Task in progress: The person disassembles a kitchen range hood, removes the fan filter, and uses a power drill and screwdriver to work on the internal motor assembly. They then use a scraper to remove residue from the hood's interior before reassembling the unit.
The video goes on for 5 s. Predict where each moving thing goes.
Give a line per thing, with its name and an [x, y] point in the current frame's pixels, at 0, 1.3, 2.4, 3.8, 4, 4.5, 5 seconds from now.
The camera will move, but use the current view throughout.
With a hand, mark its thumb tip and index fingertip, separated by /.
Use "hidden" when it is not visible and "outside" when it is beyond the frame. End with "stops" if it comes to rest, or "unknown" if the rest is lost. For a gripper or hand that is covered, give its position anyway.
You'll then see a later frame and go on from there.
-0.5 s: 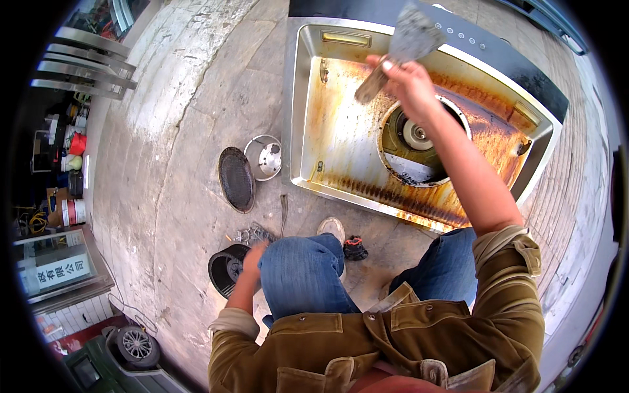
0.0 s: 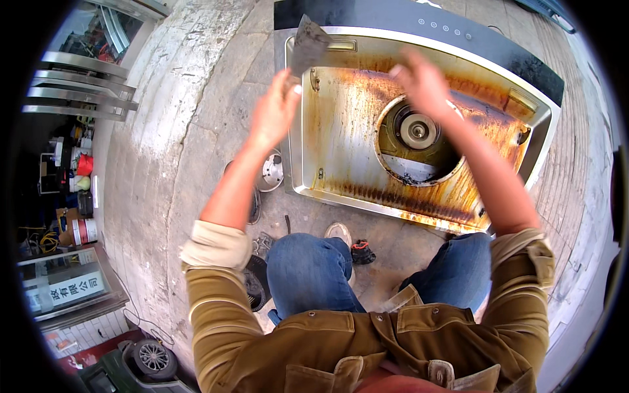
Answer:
metal scraper with wooden handle: [304, 57] [315, 47] [328, 26] [342, 30] [341, 29] [332, 22] [300, 38]
left hand: [306, 90]/[301, 82] [294, 54]/[303, 46] [318, 25]/[313, 23] [333, 13]/[330, 3] [332, 14]/[331, 6] [323, 18]/[322, 9] [302, 42]/[296, 38]
right hand: [395, 67]/[404, 50] [450, 29]/[463, 16] stops

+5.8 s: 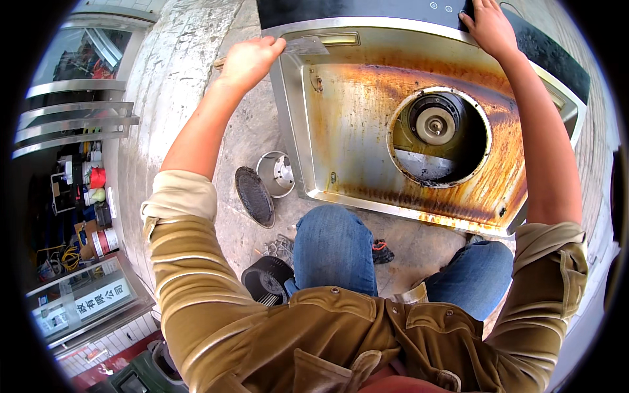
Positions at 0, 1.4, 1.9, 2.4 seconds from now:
metal scraper with wooden handle: [293, 46] [281, 42] [318, 46] [320, 28]
left hand: [271, 54]/[277, 45] [275, 51]/[274, 46] [298, 55]/[308, 42] [316, 37]/[310, 35]

